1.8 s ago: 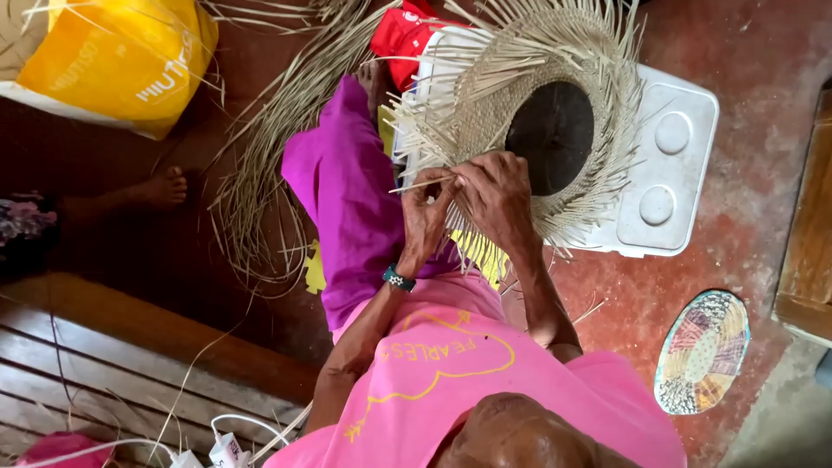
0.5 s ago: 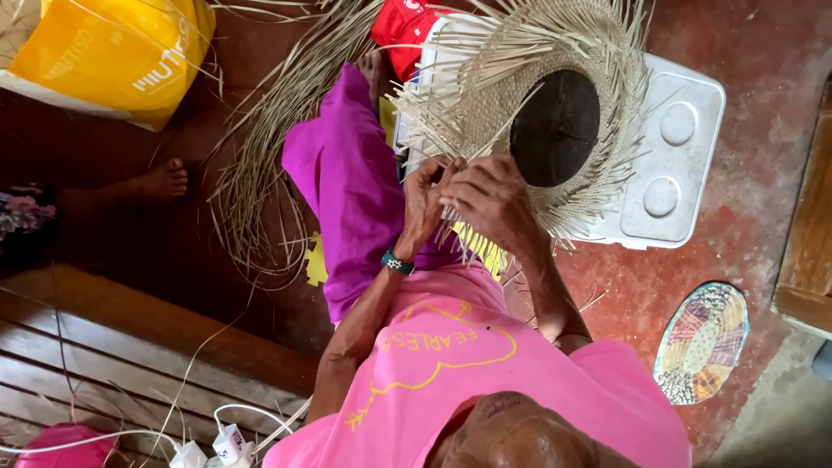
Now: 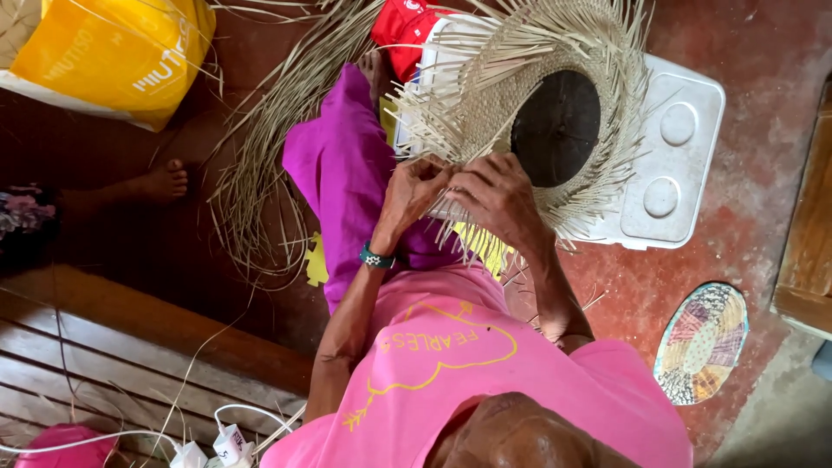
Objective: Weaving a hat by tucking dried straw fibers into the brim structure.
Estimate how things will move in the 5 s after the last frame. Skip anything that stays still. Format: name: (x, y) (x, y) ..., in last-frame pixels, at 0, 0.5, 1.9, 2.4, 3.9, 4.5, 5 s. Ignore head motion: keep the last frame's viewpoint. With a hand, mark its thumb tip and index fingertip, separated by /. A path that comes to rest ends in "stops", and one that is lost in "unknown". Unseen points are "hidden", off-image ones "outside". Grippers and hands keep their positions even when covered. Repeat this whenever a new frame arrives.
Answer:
right hand: (446, 194)/(449, 183) (452, 188)/(454, 182) (453, 173)/(458, 177) (495, 143)/(501, 130) (455, 166)/(455, 167) (456, 177)/(460, 172) (465, 166)/(472, 169)

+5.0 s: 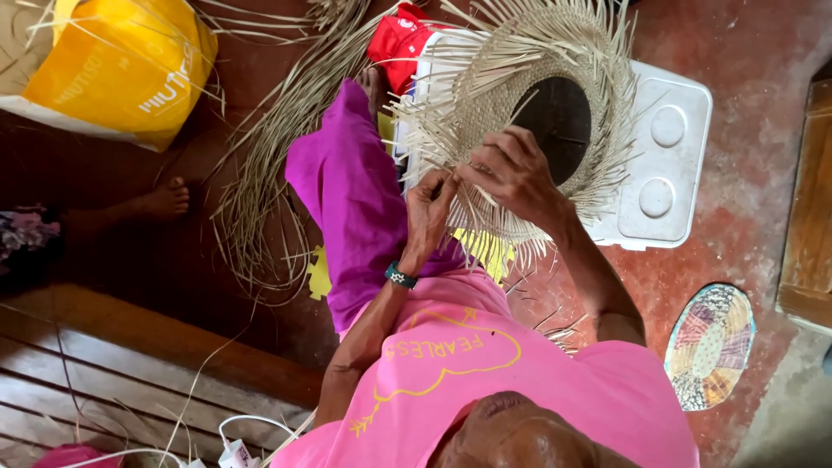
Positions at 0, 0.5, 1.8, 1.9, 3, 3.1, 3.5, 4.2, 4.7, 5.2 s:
partly woven straw hat: (528, 120) (536, 116) (574, 119) (576, 117) (551, 118) (552, 118) (548, 118) (544, 120) stops
left hand: (457, 177)/(457, 191) (461, 167)/(457, 188) (467, 167)/(469, 187) (476, 164)/(477, 183) (459, 176)/(454, 180) (461, 171)/(461, 175) (461, 170)/(458, 179) (451, 172)/(444, 181) (443, 180)/(451, 182) (454, 179)/(451, 180)
right hand: (462, 168)/(469, 171) (456, 167)/(466, 160) (473, 187)/(478, 187) (480, 193)/(484, 194) (471, 175)/(465, 172) (470, 173)/(465, 172) (461, 169)/(462, 169) (447, 193)/(463, 188) (452, 186)/(462, 183) (457, 186)/(464, 186)

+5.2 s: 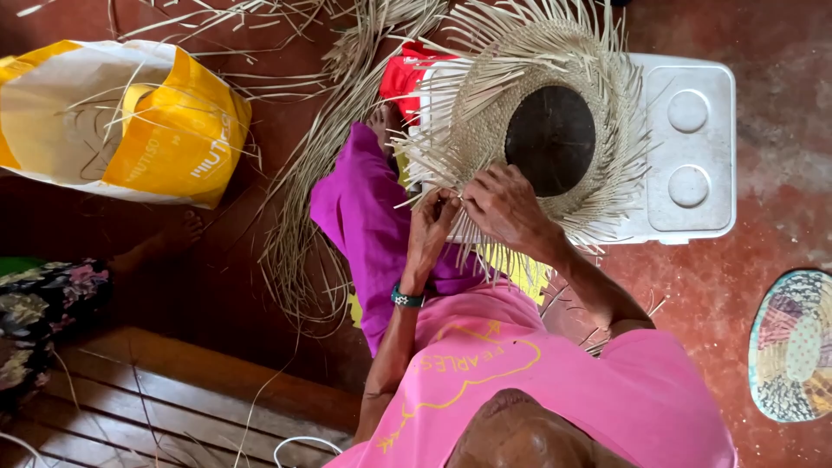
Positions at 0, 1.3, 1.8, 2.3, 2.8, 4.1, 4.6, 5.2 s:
right hand: (466, 202)/(472, 201) (456, 192)/(448, 191) (452, 191)/(453, 187) (460, 197)/(464, 195) (465, 195)/(465, 195) (469, 190)/(473, 193) (450, 178)/(456, 176) (444, 173)/(451, 171)

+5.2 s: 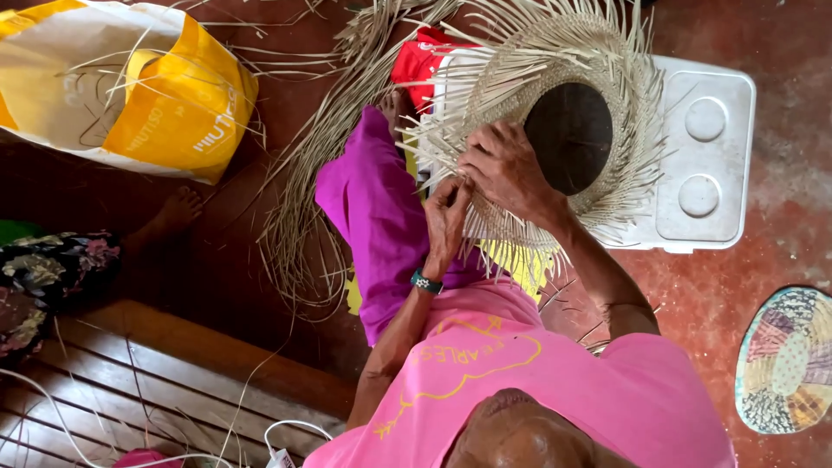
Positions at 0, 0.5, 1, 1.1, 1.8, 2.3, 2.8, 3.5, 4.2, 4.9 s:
left hand: (469, 179)/(471, 196) (475, 175)/(471, 188) (472, 170)/(464, 192) (473, 172)/(467, 192) (475, 178)/(470, 181) (471, 178)/(464, 188) (468, 177)/(466, 178) (467, 180)/(464, 186) (465, 190)/(466, 189) (460, 193)/(462, 193)
right hand: (459, 165)/(466, 163) (486, 186)/(487, 179) (476, 183)/(480, 186) (481, 189)/(483, 190) (492, 201)/(464, 174) (471, 175)/(466, 170) (471, 178)/(472, 180) (462, 193)/(470, 189) (464, 199)/(479, 194) (471, 199)/(483, 193)

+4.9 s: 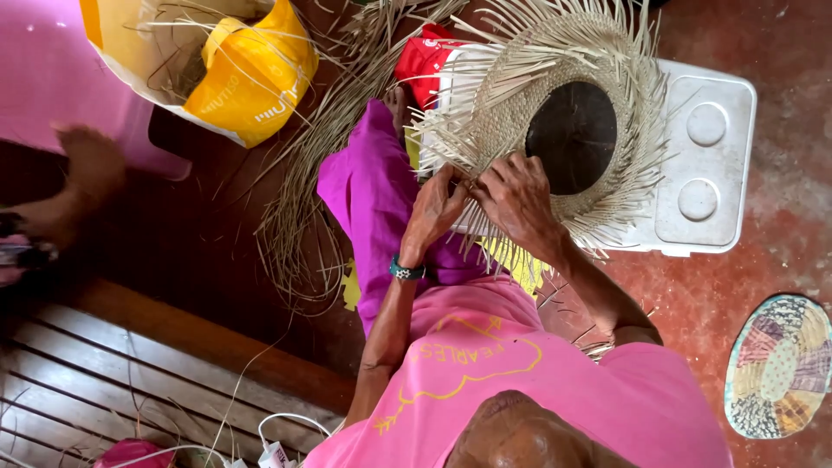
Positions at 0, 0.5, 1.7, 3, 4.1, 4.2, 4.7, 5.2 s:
left hand: (464, 185)/(466, 186) (462, 183)/(469, 183) (471, 181)/(466, 187) (475, 171)/(478, 185) (473, 174)/(472, 179) stops
right hand: (474, 193)/(487, 186) (481, 183)/(481, 183) (501, 165)/(508, 154) (475, 170)/(476, 175) (472, 170)/(475, 168) (472, 170)/(477, 169) (468, 174)/(476, 172) (470, 172)/(476, 165)

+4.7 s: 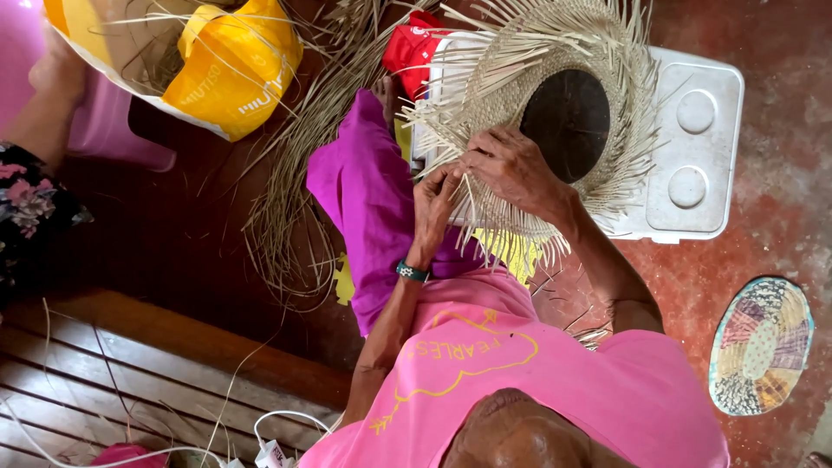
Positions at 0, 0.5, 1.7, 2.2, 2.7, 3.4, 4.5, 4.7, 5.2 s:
right hand: (463, 165)/(470, 164) (464, 164)/(471, 156) (454, 144)/(462, 146) (464, 156)/(471, 154) (461, 157)/(463, 151) (478, 165)/(478, 167) (471, 164)/(473, 164) (459, 180)/(459, 184) (462, 180)/(476, 176)

